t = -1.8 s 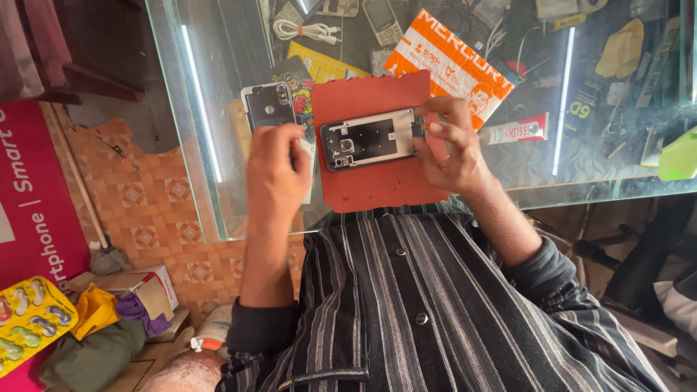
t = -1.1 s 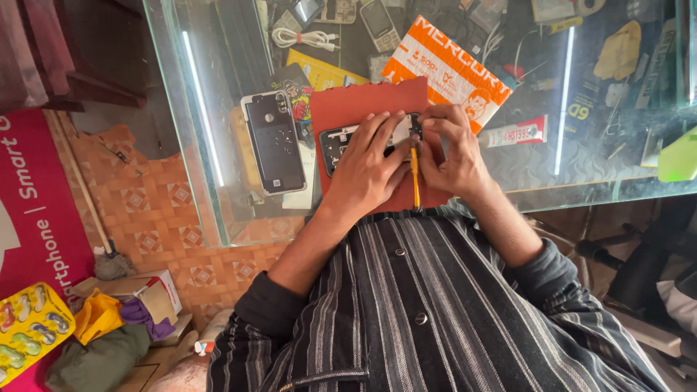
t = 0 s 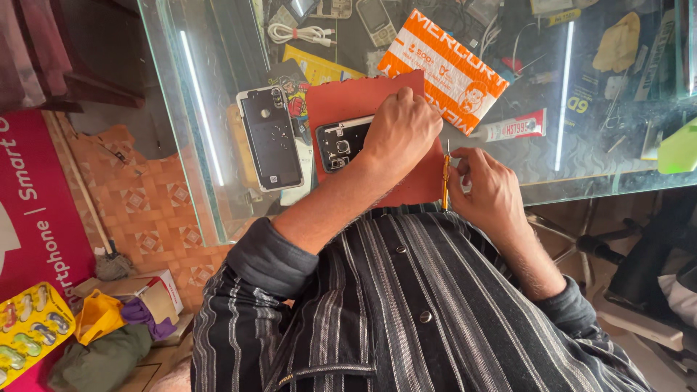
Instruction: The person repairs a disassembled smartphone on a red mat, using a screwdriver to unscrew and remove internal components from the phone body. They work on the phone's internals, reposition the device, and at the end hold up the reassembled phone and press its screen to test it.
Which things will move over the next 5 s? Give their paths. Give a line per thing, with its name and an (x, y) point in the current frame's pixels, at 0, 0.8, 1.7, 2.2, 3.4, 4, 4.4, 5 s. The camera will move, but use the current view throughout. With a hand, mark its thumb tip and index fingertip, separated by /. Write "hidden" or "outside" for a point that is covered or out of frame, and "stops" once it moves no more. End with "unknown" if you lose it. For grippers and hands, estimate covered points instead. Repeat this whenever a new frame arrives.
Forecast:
yellow precision screwdriver: (445, 177) (445, 177) (479, 146) (455, 111) (431, 108) (463, 92) (465, 92) (432, 110)
left hand: (416, 120)/(412, 121) (411, 116)/(408, 110) (397, 142)/(391, 125) (412, 158)/(399, 123) (416, 153)/(401, 116) (412, 121)/(412, 114) (418, 115)/(413, 109) (294, 130)/(283, 122)
right hand: (452, 170)/(457, 155) (448, 168)/(454, 149) (471, 145)/(477, 132) (440, 124)/(476, 96) (431, 121)/(448, 104) (453, 102)/(490, 70) (453, 105)/(495, 67) (420, 120)/(441, 99)

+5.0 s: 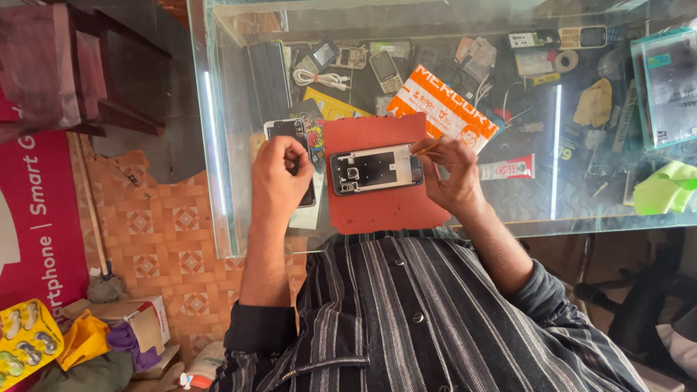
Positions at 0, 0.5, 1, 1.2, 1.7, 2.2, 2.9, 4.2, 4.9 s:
yellow precision screwdriver: (431, 148) (413, 154) (429, 145) (418, 151) (422, 149) (420, 151) (447, 139) (419, 154) (419, 154)
left hand: (306, 159)/(297, 151) (290, 163)/(287, 152) (315, 165)/(320, 151) (370, 178)/(376, 165) (401, 190)/(404, 167) (402, 190)/(401, 170) (405, 165)/(405, 154) (284, 170)/(281, 156) (410, 193)/(404, 162)
right hand: (421, 157)/(440, 139) (414, 168)/(418, 163) (411, 154)/(437, 136) (417, 165)/(427, 152) (415, 156)/(427, 138) (414, 160)/(427, 141) (439, 149)/(469, 118) (419, 164)/(427, 152) (420, 158)/(428, 147)

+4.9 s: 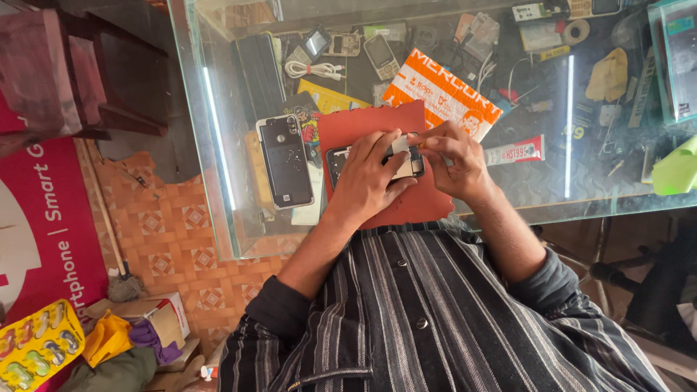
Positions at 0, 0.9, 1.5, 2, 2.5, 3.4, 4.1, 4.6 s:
yellow precision screwdriver: (420, 143) (439, 132) (453, 126) (455, 119) (456, 119) (443, 123) (420, 133) (431, 127)
left hand: (413, 182)/(406, 151) (413, 182)/(403, 158) (410, 155)/(406, 145) (414, 140)/(411, 134) (408, 152)/(409, 144) (356, 144)/(348, 139) (278, 161)/(278, 152) (395, 183)/(392, 152)
right hand: (422, 146)/(429, 135) (422, 139)/(442, 115) (447, 133)/(473, 110) (447, 132)/(481, 95) (449, 130)/(487, 91) (431, 136)/(467, 108) (421, 145)/(427, 134) (423, 136)/(436, 119)

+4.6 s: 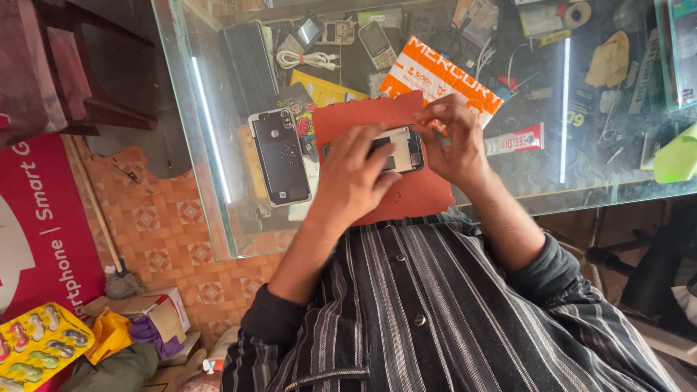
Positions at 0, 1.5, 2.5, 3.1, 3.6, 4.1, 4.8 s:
yellow precision screwdriver: (429, 118) (466, 108) (427, 124) (416, 131) (415, 128) (416, 124) (408, 131)
left hand: (394, 176)/(390, 144) (410, 132)/(408, 125) (274, 163)/(266, 156) (275, 162)/(270, 155) (278, 155)/(280, 145) (415, 174)/(401, 137) (412, 177)/(402, 141)
right hand: (422, 126)/(435, 110) (457, 117)/(498, 83) (420, 129)/(442, 113) (410, 137)/(423, 126) (413, 129)/(421, 123) (406, 126)/(425, 112) (408, 137)/(420, 127)

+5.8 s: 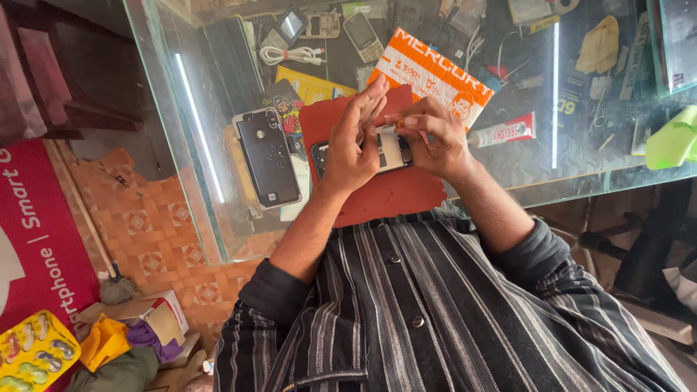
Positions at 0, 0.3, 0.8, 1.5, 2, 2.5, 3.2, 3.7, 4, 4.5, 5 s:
left hand: (370, 128)/(379, 86) (361, 129)/(373, 89) (364, 131)/(371, 94) (360, 132)/(369, 99) (397, 131)/(409, 103) (403, 128)/(411, 111) (409, 128)/(414, 110) (412, 127)/(404, 106) (411, 125)/(404, 107) (409, 125)/(410, 97) (412, 125)/(403, 107)
right hand: (400, 123)/(407, 116) (392, 130)/(415, 107) (394, 124)/(420, 107) (394, 130)/(407, 117) (409, 138)/(405, 108) (415, 142)/(408, 109) (418, 135)/(408, 102) (417, 134)/(404, 99) (415, 136)/(402, 99) (412, 129)/(404, 96) (417, 132)/(409, 96)

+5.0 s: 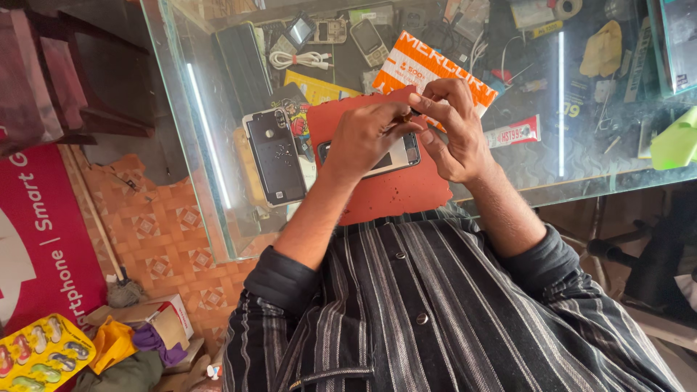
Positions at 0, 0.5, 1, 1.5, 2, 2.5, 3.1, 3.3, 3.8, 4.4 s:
opened black smartphone: (369, 152) (369, 153) (369, 152) (371, 152) (371, 152) (377, 157) (388, 134) (384, 135) (367, 131) (373, 129)
yellow precision screwdriver: (409, 114) (413, 116) (467, 105) (451, 145) stops
left hand: (417, 127)/(408, 110) (416, 140)/(409, 112) (400, 127)/(396, 124) (326, 137)/(320, 135) (296, 153)/(295, 138) (380, 183)/(361, 150) (392, 144)/(381, 100) (400, 145)/(372, 109) (390, 139)/(352, 95) (403, 138)/(362, 90)
right hand: (422, 133)/(414, 97) (410, 125)/(417, 99) (469, 112)/(474, 79) (443, 142)/(445, 131) (452, 134)/(453, 118) (443, 144)/(441, 126) (408, 165)/(390, 164) (403, 167)/(390, 167) (418, 177)/(408, 176) (413, 176)/(412, 178)

